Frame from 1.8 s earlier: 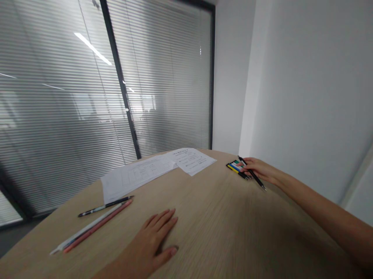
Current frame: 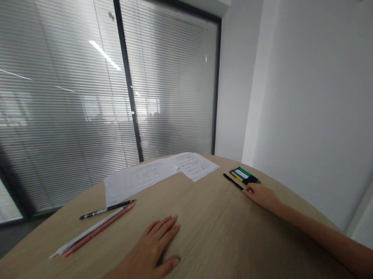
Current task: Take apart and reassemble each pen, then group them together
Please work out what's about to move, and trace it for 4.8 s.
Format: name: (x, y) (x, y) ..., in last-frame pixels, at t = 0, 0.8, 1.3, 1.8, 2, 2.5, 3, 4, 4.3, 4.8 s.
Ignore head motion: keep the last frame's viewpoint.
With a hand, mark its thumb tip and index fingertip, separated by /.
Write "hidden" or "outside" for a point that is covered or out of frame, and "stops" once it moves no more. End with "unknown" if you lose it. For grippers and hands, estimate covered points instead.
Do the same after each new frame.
pink pen barrel: (100, 229) (100, 229) (100, 229) (100, 229) (100, 229) hidden hidden (155, 262) (143, 241) (135, 240)
left hand: (176, 261)/(182, 227) (176, 257)/(182, 226) (175, 256)/(181, 226) (172, 246)/(176, 220) (142, 212)/(141, 213) (126, 214)/(121, 215) (140, 214)/(132, 221) (165, 224)/(166, 232) (141, 197)/(144, 227) (128, 194)/(126, 228)
right hand: (245, 190)/(248, 193) (248, 187)/(251, 190) (248, 187)/(252, 191) (250, 188)/(252, 189) (248, 187)/(252, 189) (248, 187)/(252, 190) (249, 187)/(251, 187) (227, 225)/(219, 224) (227, 220)/(219, 217) (227, 222)/(219, 218)

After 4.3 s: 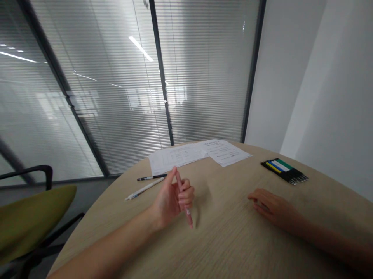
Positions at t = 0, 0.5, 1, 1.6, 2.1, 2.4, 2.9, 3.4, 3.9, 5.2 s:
pink pen barrel: (184, 198) (177, 196) (186, 210) (204, 224) (223, 218) (215, 236) (184, 209) (178, 201) (179, 202) (185, 201)
left hand: (179, 168)/(182, 190) (169, 164)/(169, 188) (176, 172)/(176, 199) (191, 185)/(211, 211) (227, 233)/(233, 213) (223, 217)/(229, 239) (181, 173)/(175, 202) (175, 169)/(168, 192) (175, 169)/(168, 192) (174, 169)/(178, 192)
right hand: (256, 204)/(247, 200) (256, 205)/(247, 201) (251, 221)/(240, 220) (217, 268)/(206, 261) (220, 206)/(223, 212) (210, 215)/(212, 220) (266, 182)/(262, 186) (264, 182)/(261, 189) (262, 184)/(259, 190) (258, 190)/(257, 196)

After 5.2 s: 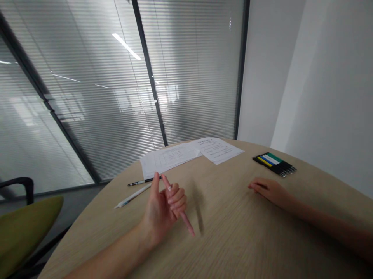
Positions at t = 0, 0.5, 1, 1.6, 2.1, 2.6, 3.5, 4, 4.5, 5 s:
pink pen barrel: (178, 205) (206, 221) (211, 203) (219, 201) (218, 201) (215, 199) stops
left hand: (164, 172)/(169, 197) (202, 215)/(203, 209) (203, 202)/(209, 201) (201, 208)/(202, 212) (201, 205)/(201, 209) (197, 198)/(196, 214) (195, 195)/(194, 210) stops
right hand: (251, 186)/(251, 192) (235, 248)/(233, 254) (240, 210)/(243, 217) (242, 193)/(246, 203) (241, 194)/(238, 195) (240, 196)/(243, 201) (239, 199)/(239, 201) (241, 197)/(245, 206) (241, 195)/(244, 204) (240, 194)/(241, 200)

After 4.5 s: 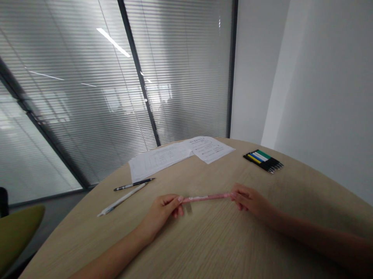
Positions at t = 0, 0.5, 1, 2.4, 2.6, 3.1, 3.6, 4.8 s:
pink pen barrel: (204, 198) (204, 197) (196, 192) (189, 182) (187, 178) (186, 177) (187, 179) (178, 173)
small pink pen tip cone: hidden hidden (235, 186) (236, 187) (230, 188) (224, 175) stops
small metal spring: hidden hidden hidden hidden hidden hidden (220, 161) (215, 179)
black ink refill: hidden hidden (225, 187) (218, 170) (212, 164) (210, 163) (211, 165) (199, 154)
left hand: (185, 198)/(183, 214) (185, 197)/(183, 213) (181, 192)/(180, 205) (175, 187)/(177, 195) (173, 186)/(176, 192) (172, 185)/(173, 193) (172, 186)/(174, 194) (165, 183)/(169, 189)
right hand: (231, 195)/(235, 203) (230, 194)/(232, 199) (234, 186)/(234, 191) (236, 184)/(236, 191) (231, 186)/(232, 189) (226, 176)/(223, 177) (229, 164)/(222, 162) (220, 178)/(219, 182)

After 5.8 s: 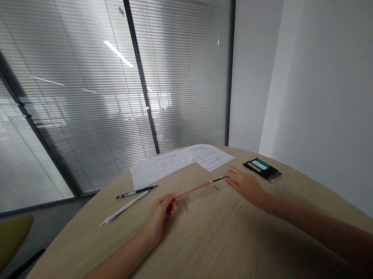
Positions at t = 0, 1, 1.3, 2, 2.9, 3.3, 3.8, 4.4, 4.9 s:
pink pen barrel: (192, 189) (178, 184) (188, 190) (207, 204) (193, 192) (193, 198) (191, 198) (189, 194) (192, 199)
black ink refill: (218, 180) (205, 193) (206, 193) (206, 193) (206, 193) (206, 192) (226, 194) stops
left hand: (177, 193)/(179, 202) (164, 188)/(168, 194) (173, 190)/(175, 199) (191, 209)/(191, 210) (187, 208)/(188, 207) (181, 205)/(182, 205) (177, 204)/(178, 204) (175, 202)/(175, 203) (177, 204)/(178, 205)
right hand: (227, 178)/(226, 182) (211, 200)/(214, 205) (217, 199)/(219, 202) (224, 205)/(229, 211) (220, 211)/(218, 208) (213, 199)/(213, 199) (238, 195)/(237, 200) (239, 195)/(239, 200) (239, 194)/(237, 196)

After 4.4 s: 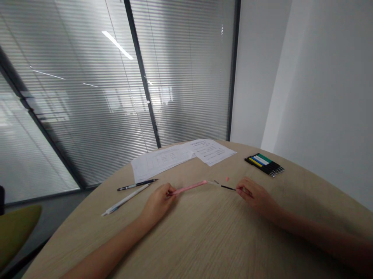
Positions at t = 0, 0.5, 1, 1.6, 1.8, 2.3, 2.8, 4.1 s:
pink pen barrel: (188, 188) (191, 193) (207, 207) (195, 190) (184, 183) (192, 190) (195, 195) (196, 200)
small metal spring: (216, 182) (216, 182) (216, 182) (216, 182) (216, 182) (216, 182) (219, 186) (219, 195)
black ink refill: (225, 187) (226, 188) (230, 205) hidden hidden hidden hidden hidden
left hand: (175, 195)/(175, 196) (177, 197)/(178, 199) (190, 211)/(191, 212) (186, 202)/(189, 207) (184, 198)/(187, 201) (185, 199)/(185, 204) (182, 203)/(185, 204) (182, 206)/(185, 207)
right hand: (238, 189)/(239, 194) (239, 188)/(237, 190) (234, 206)/(227, 206) (233, 201)/(225, 193) (231, 199)/(225, 194) (219, 185)/(220, 186) (223, 188)/(223, 190) (225, 196)/(223, 196)

